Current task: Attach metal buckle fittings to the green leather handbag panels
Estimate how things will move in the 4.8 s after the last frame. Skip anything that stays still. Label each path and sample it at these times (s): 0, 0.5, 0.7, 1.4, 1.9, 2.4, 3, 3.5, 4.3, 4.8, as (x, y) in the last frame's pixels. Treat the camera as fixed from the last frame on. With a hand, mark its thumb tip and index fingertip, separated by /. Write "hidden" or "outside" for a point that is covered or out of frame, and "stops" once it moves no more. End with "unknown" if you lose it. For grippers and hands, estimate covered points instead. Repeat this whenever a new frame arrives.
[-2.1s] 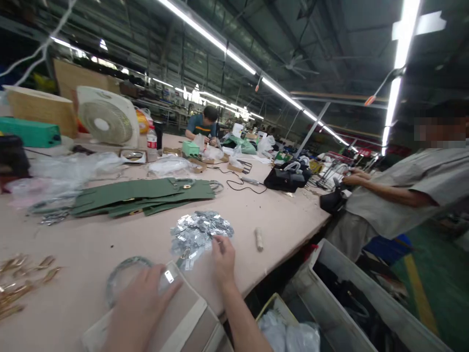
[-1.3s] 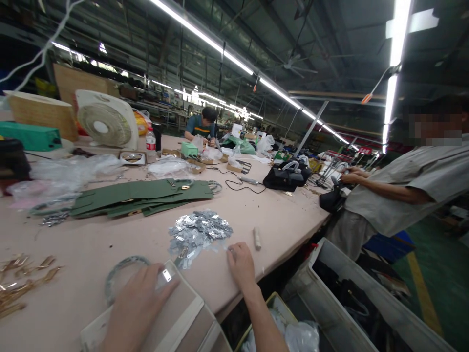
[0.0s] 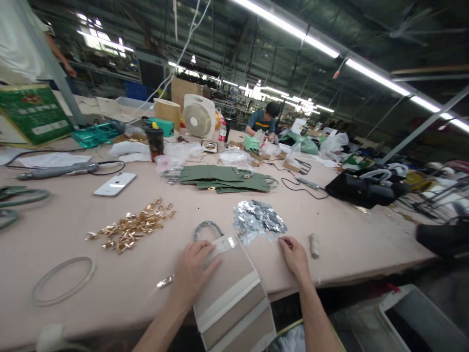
small silver backing plate: hidden hidden hidden hidden (263, 227) (224, 242) (208, 247) (211, 243) (207, 247) (208, 246)
right hand: (282, 241)/(279, 241) (276, 226)/(274, 223) (262, 222)/(258, 220) (255, 230)/(256, 221) (257, 229)/(257, 228) (220, 248)/(218, 251) (214, 250)/(212, 253) (217, 242)/(218, 245) (214, 250)/(213, 253) (213, 252)/(209, 250)

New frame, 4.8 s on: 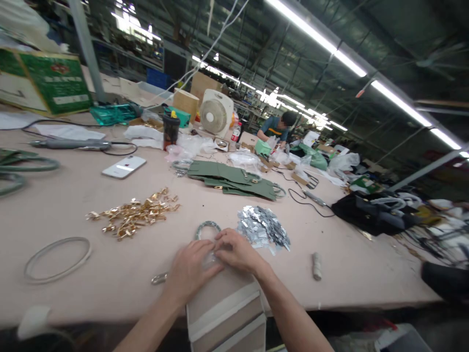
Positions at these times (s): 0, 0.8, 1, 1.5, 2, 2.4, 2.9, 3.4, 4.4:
green handbag panel with beige backing: (225, 307) (226, 306) (224, 311) (219, 314) (217, 312) (219, 311) (208, 304) (223, 310) (223, 308)
small beige cylindrical pressing tool: (317, 266) (317, 266) (317, 266) (317, 266) (317, 266) (317, 266) (317, 266) (317, 266) (246, 251)
small silver backing plate: (214, 249) (213, 259) stops
small silver backing plate: hidden hidden (256, 249) (213, 250) (184, 265) (179, 270) (190, 273) stops
left hand: (219, 265)/(215, 247) (216, 266)/(214, 248) (199, 278)/(197, 258) (192, 272)/(194, 271) (198, 275)/(193, 256) (196, 274)/(193, 255) unknown
right hand: (216, 255)/(213, 253) (260, 248)/(258, 247) (258, 248)/(259, 248) (221, 249)/(221, 245) (196, 263)/(193, 265) (193, 264)/(189, 265) (217, 248)/(218, 239) (312, 260)/(325, 260) (246, 256)/(249, 241)

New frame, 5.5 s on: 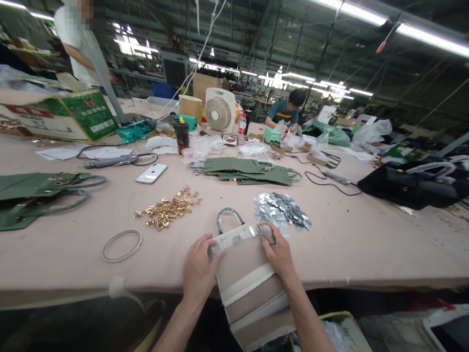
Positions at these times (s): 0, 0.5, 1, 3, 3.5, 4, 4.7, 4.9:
small beige cylindrical pressing tool: (266, 233) (267, 232) (269, 232) (256, 222) (258, 221) (258, 221) (259, 220) (253, 222)
left hand: (219, 250)/(216, 245) (222, 250)/(220, 243) (222, 250)/(219, 241) (249, 240)/(253, 232) (252, 243)/(251, 224) stops
right hand: (265, 238)/(265, 223) (265, 237)/(265, 223) (266, 237)/(266, 223) (263, 209)/(258, 222) (268, 202)/(263, 213) unknown

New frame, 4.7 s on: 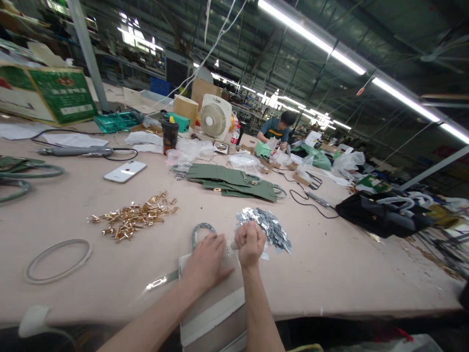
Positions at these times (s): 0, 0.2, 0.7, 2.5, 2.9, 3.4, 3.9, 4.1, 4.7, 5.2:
green handbag panel with beige backing: (216, 311) (215, 312) (216, 318) (216, 308) (218, 310) (219, 312) (221, 303) stops
small beige cylindrical pressing tool: (237, 243) (230, 243) (232, 248) (211, 243) (216, 243) (214, 249) (219, 247) (215, 247) (211, 243) (214, 249)
left hand: (228, 267)/(229, 244) (228, 264)/(229, 242) (209, 264)/(212, 256) (205, 262)/(211, 257) (208, 264)/(214, 252) (210, 263)/(217, 255) (208, 257)/(211, 246) (211, 259)/(211, 248) (210, 260)/(211, 247) (210, 264)/(210, 247)
right hand: (245, 223)/(240, 239) (238, 224)/(235, 239) (242, 229)/(238, 242) (218, 228)/(212, 243) (226, 217)/(221, 230) (224, 231)/(217, 247) (234, 228)/(227, 240) (227, 225)/(221, 237) (222, 220)/(218, 235) (228, 227)/(223, 243)

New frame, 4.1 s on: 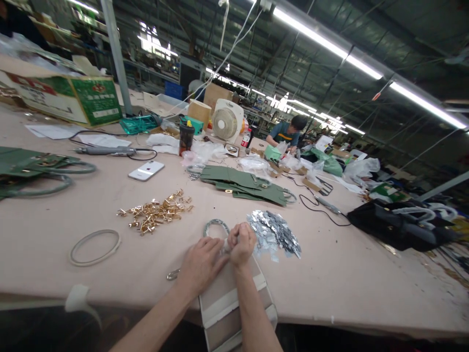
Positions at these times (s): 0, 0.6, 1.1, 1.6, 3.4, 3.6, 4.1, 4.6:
small beige cylindrical pressing tool: (232, 244) (229, 241) (231, 246) (224, 251) hidden (224, 245) (222, 252) (221, 256)
left hand: (226, 257)/(227, 246) (226, 257)/(226, 245) (225, 261)/(226, 245) (223, 262)/(226, 245) (224, 263)/(226, 240) (224, 262)/(225, 240) (206, 265)/(213, 242) (202, 260)/(207, 250)
right hand: (243, 225)/(237, 236) (239, 220)/(235, 234) (245, 227)/(239, 241) (235, 234)/(230, 250) unknown

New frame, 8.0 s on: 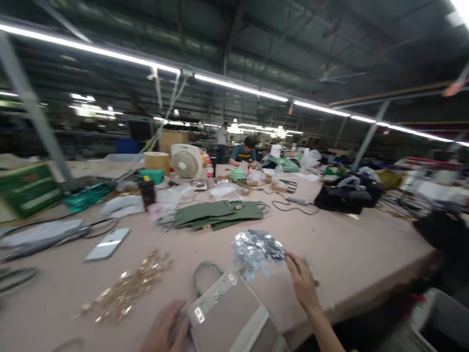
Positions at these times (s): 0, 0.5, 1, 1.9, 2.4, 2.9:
strip of whitish tape: hidden outside outside outside outside (227, 324)

